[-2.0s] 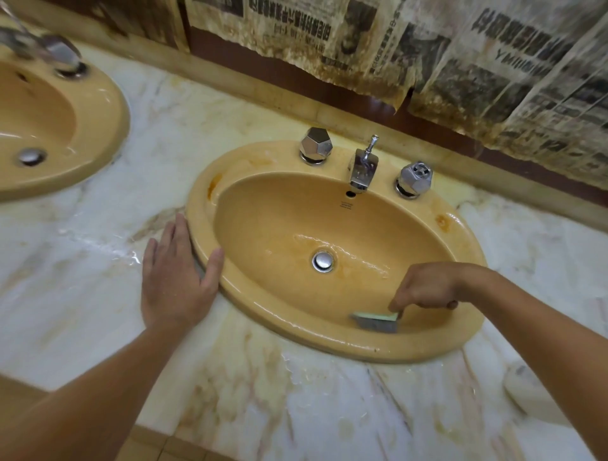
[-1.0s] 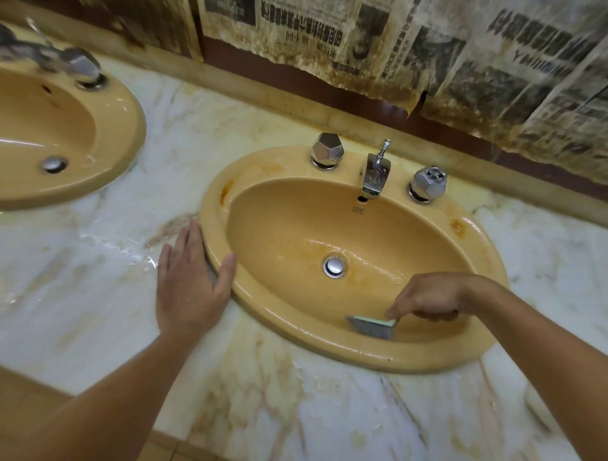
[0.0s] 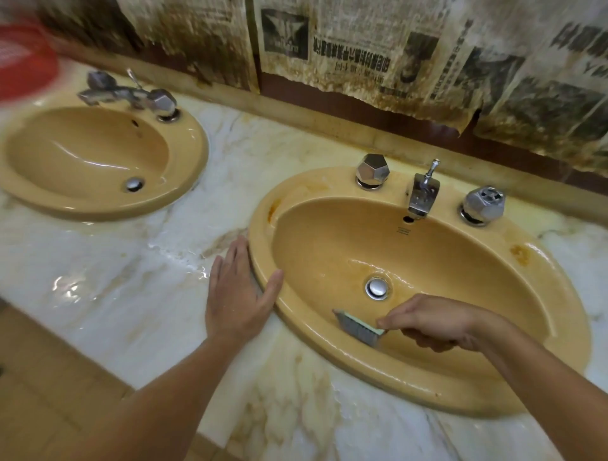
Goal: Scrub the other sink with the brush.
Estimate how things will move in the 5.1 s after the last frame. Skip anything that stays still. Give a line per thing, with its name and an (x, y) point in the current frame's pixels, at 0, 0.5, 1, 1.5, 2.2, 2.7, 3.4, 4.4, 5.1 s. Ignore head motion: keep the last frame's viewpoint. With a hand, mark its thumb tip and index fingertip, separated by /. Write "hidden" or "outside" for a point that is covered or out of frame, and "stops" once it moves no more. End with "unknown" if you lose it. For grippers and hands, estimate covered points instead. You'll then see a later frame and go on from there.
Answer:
light green scrub brush: (360, 327) (351, 321) (327, 307) (307, 289) (295, 273) (293, 256) (305, 216) (328, 214) (366, 222)
left hand: (278, 269)/(244, 234) (262, 249)/(236, 220) (262, 250)/(226, 221) (260, 249)/(226, 220) stops
right hand: (380, 325)/(402, 341) (369, 319)/(392, 331) (351, 311)/(372, 324) (330, 293)/(347, 311) (311, 274)/(311, 286) (304, 262)/(300, 265) (313, 226)/(309, 221) (339, 221)/(350, 225) (378, 231)/(390, 236)

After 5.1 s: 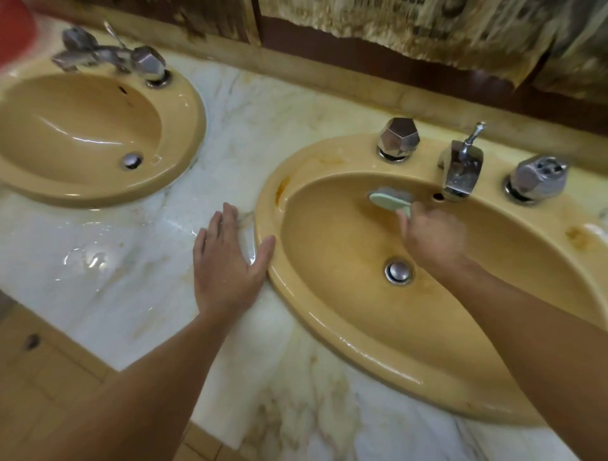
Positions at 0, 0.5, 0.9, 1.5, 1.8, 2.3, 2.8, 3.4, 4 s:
light green scrub brush: (389, 200) (400, 217) (433, 246) (484, 252) (498, 273) (517, 309) (467, 306) (457, 268) (391, 275)
right hand: (404, 211)/(417, 216) (424, 238)/(424, 227) (448, 244)/(461, 242) (500, 269)/(516, 264) (515, 276)/(532, 277) (532, 314)/(560, 337) (483, 310)/(511, 335) (471, 278)/(484, 296) (408, 287)/(420, 309)

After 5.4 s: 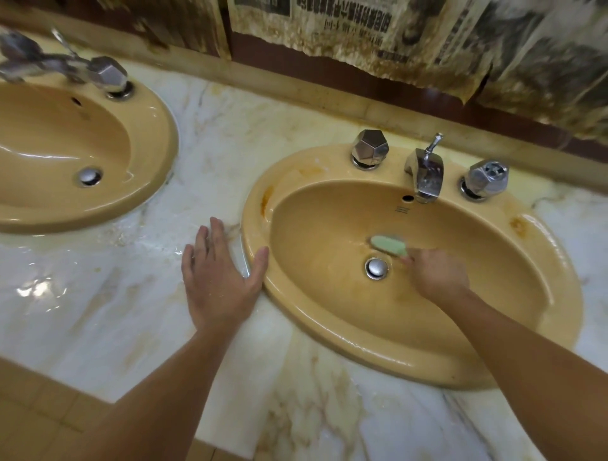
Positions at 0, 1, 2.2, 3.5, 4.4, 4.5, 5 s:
light green scrub brush: (388, 244) (425, 320) (386, 340) (258, 194) (283, 138) (290, 135) (334, 176)
left hand: (260, 248)/(213, 220) (261, 249)/(212, 221) (276, 319)/(253, 266) (233, 205)/(233, 167) stops
right hand: (404, 252)/(407, 247) (443, 318)/(456, 332) (427, 334)/(427, 356) (280, 195)/(283, 215) (298, 129)/(311, 135) (308, 123)/(319, 126) (332, 185)/(349, 201)

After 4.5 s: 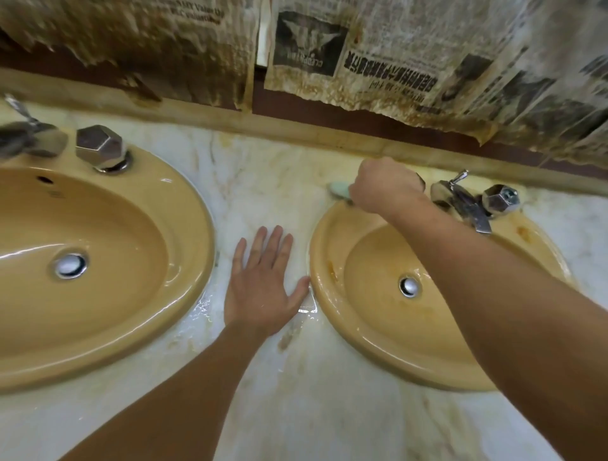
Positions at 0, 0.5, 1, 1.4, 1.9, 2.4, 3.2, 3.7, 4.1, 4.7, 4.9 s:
light green scrub brush: (340, 190) (392, 225) (385, 217) (373, 200) (319, 234) (363, 214) (343, 288) (361, 305) (374, 319) (333, 325) (380, 382)
left hand: (304, 274)/(286, 234) (303, 274)/(283, 236) (297, 269)/(285, 236) (291, 268)/(283, 236) (290, 267)/(280, 236) (285, 266)/(279, 236) (286, 267)/(283, 233) (315, 298)/(321, 258) (317, 294)/(329, 260) (304, 282)/(321, 263) (311, 296)/(329, 274)
right hand: (363, 180)/(369, 179) (401, 237)/(407, 244) (402, 223)/(404, 239) (398, 203)/(395, 217) (335, 225)/(355, 230) (379, 222)/(391, 240) (370, 288)/(400, 302) (383, 316)/(390, 338) (395, 326)/(402, 343) (348, 351)/(346, 352) (393, 415)/(395, 396)

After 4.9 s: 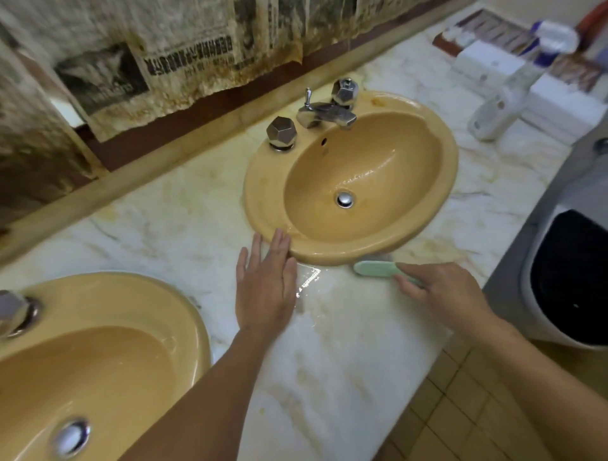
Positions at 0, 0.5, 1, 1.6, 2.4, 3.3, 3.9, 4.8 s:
light green scrub brush: (376, 268) (423, 249) (422, 219) (376, 253) (433, 230) (446, 187) (449, 223) (446, 164)
left hand: (286, 259)/(285, 235) (307, 267)/(306, 241) (336, 251)/(335, 234) (347, 247)/(338, 224) (380, 230)/(359, 212) (401, 238)/(362, 211) (371, 232)/(341, 218) (402, 202)/(384, 198)
right hand: (399, 277)/(391, 267) (444, 252)/(437, 252) (447, 222)/(436, 232) (402, 259)/(392, 246) (457, 222)/(456, 229) (457, 176)/(462, 175) (465, 215)/(469, 219) (463, 157)/(462, 164)

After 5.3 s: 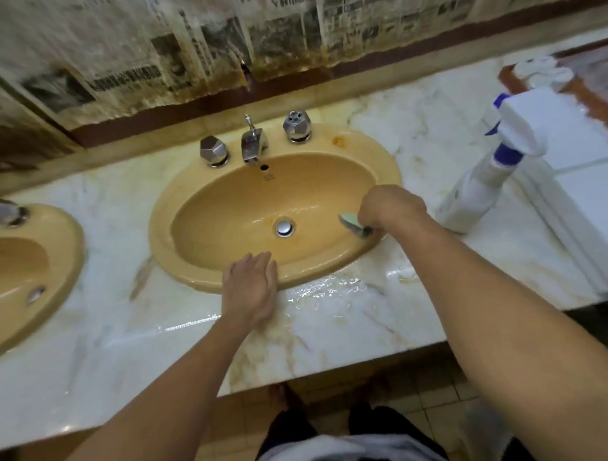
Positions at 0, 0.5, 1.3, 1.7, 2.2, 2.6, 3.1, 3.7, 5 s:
light green scrub brush: (354, 224) (363, 246) (372, 257) (368, 240) (388, 189) (403, 202) (408, 170) (397, 185) (341, 132)
left hand: (267, 260)/(268, 258) (273, 270)/(271, 255) (290, 271)/(286, 249) (318, 254)/(310, 238) (335, 250)/(315, 227) (333, 250)/(322, 238) (376, 218)/(361, 198) (388, 211)/(357, 191) (335, 166)/(316, 133)
right hand: (366, 222)/(371, 228) (378, 245)/(389, 254) (388, 254)/(396, 263) (384, 249)/(392, 272) (401, 185)/(405, 186) (415, 210)/(426, 229) (420, 174)/(421, 201) (415, 181)/(424, 189) (360, 131)/(362, 147)

